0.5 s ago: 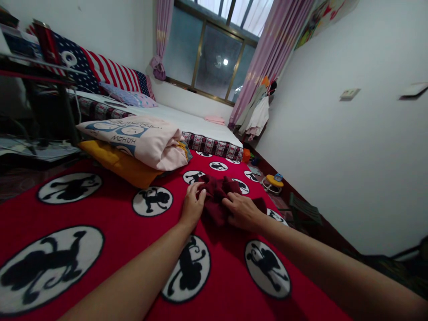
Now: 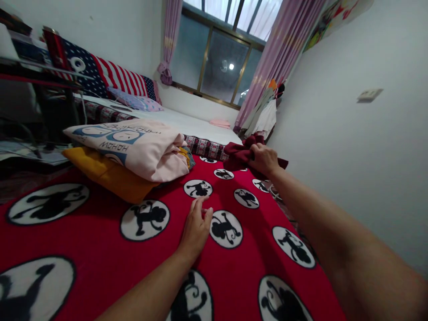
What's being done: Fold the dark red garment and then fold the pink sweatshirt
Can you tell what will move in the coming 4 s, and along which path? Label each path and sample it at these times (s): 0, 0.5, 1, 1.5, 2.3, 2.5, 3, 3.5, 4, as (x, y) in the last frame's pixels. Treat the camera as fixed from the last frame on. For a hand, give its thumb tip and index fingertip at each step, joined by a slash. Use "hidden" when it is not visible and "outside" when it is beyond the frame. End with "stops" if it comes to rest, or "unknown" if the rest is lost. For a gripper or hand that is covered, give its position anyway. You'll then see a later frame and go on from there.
dark red garment: (247, 155) (243, 176) (249, 179) (246, 179) (248, 178) (238, 175) stops
left hand: (210, 208)/(209, 198) (214, 212)/(213, 201) (215, 218)/(218, 206) (216, 219)/(221, 212) (217, 222)/(224, 222) (217, 223)/(224, 224) (216, 225)/(224, 226) (216, 225)/(223, 225) (213, 222)/(220, 217)
right hand: (246, 159)/(250, 153) (244, 179)/(248, 172) (225, 172)/(221, 171) (220, 174)/(220, 172) (230, 170)/(228, 165) (217, 172)/(214, 166) (232, 181)/(232, 170) (228, 184)/(231, 174) (222, 209)/(230, 200)

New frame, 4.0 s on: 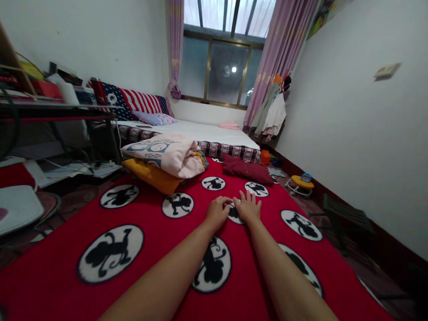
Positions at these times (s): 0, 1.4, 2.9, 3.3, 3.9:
pink sweatshirt: (166, 154) (192, 161) (201, 228) (205, 238) (245, 216)
left hand: (228, 206)/(233, 203) (206, 166)/(206, 164) (203, 205)/(205, 200) (220, 205)/(223, 200) (196, 239)/(200, 238)
right hand: (235, 198)/(241, 191) (257, 195)/(250, 194) (222, 211)/(226, 180) unknown

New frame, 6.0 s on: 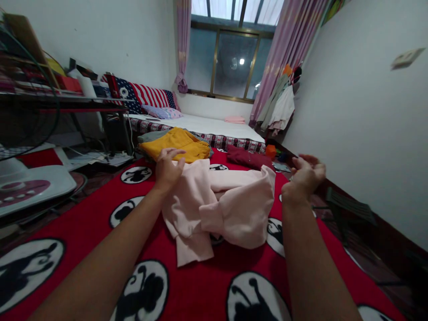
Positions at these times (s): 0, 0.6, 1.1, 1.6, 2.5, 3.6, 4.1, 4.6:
pink sweatshirt: (217, 205) (216, 211) (214, 215) (211, 217) (210, 216) (214, 216) (212, 217) (211, 221)
mustard yellow garment: (176, 145) (176, 145) (176, 145) (181, 146) (167, 133) (178, 144) (178, 143) (173, 137)
left hand: (186, 161)/(187, 155) (189, 174)/(178, 165) (198, 168)/(197, 172) (184, 164)/(179, 141) (173, 148)/(169, 136) (206, 194)/(195, 199) (184, 157)/(189, 143) (194, 146)/(186, 128)
right hand: (290, 154)/(295, 153) (243, 186)/(254, 176) (236, 193)/(241, 184) (237, 191)/(241, 184) stops

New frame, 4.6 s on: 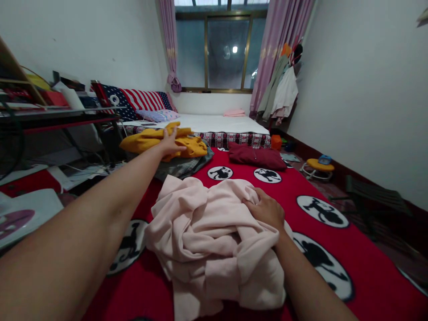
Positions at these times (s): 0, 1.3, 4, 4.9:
pink sweatshirt: (217, 239) (239, 206) hidden (230, 240)
left hand: (190, 150)/(178, 130) (196, 152)/(194, 133) unknown
right hand: (246, 198)/(251, 188) (275, 161)/(279, 151) (271, 231)/(266, 229) (268, 181)/(281, 168)

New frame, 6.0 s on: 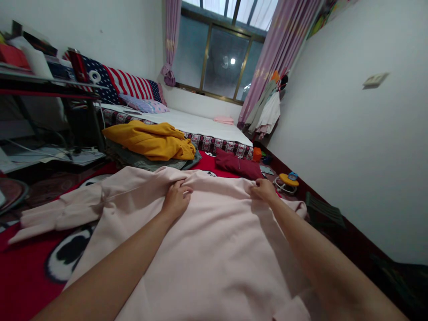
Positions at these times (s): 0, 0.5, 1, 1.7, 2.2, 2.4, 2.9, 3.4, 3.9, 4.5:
pink sweatshirt: (211, 245) (205, 262) (210, 263) (211, 246) (209, 263) stops
left hand: (188, 193)/(193, 191) (184, 184)/(188, 169) (177, 174)/(177, 175) (200, 187)/(196, 178) (202, 192)/(195, 181) (199, 195)/(193, 185) (189, 190)/(182, 179) unknown
right hand: (255, 187)/(256, 187) (268, 255)/(263, 245) (270, 215)/(272, 217) (240, 192)/(246, 188) (240, 196)/(246, 190) (242, 198)/(247, 192) (244, 200)/(248, 194) stops

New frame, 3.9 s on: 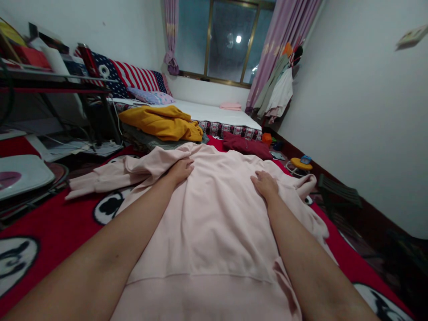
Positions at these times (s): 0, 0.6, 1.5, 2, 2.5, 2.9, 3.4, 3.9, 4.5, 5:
pink sweatshirt: (215, 223) (215, 223) (217, 215) (217, 211) (217, 208) (219, 212) (216, 220) (219, 220) (210, 220) (210, 220)
left hand: (194, 167)/(195, 161) (194, 167)/(195, 161) (196, 161)/(196, 154) (200, 163)/(200, 161) (200, 163)/(200, 161) (201, 166)/(198, 159) (201, 167)/(197, 159) (202, 169)/(197, 159) (193, 155)/(190, 145) (194, 175)/(195, 169)

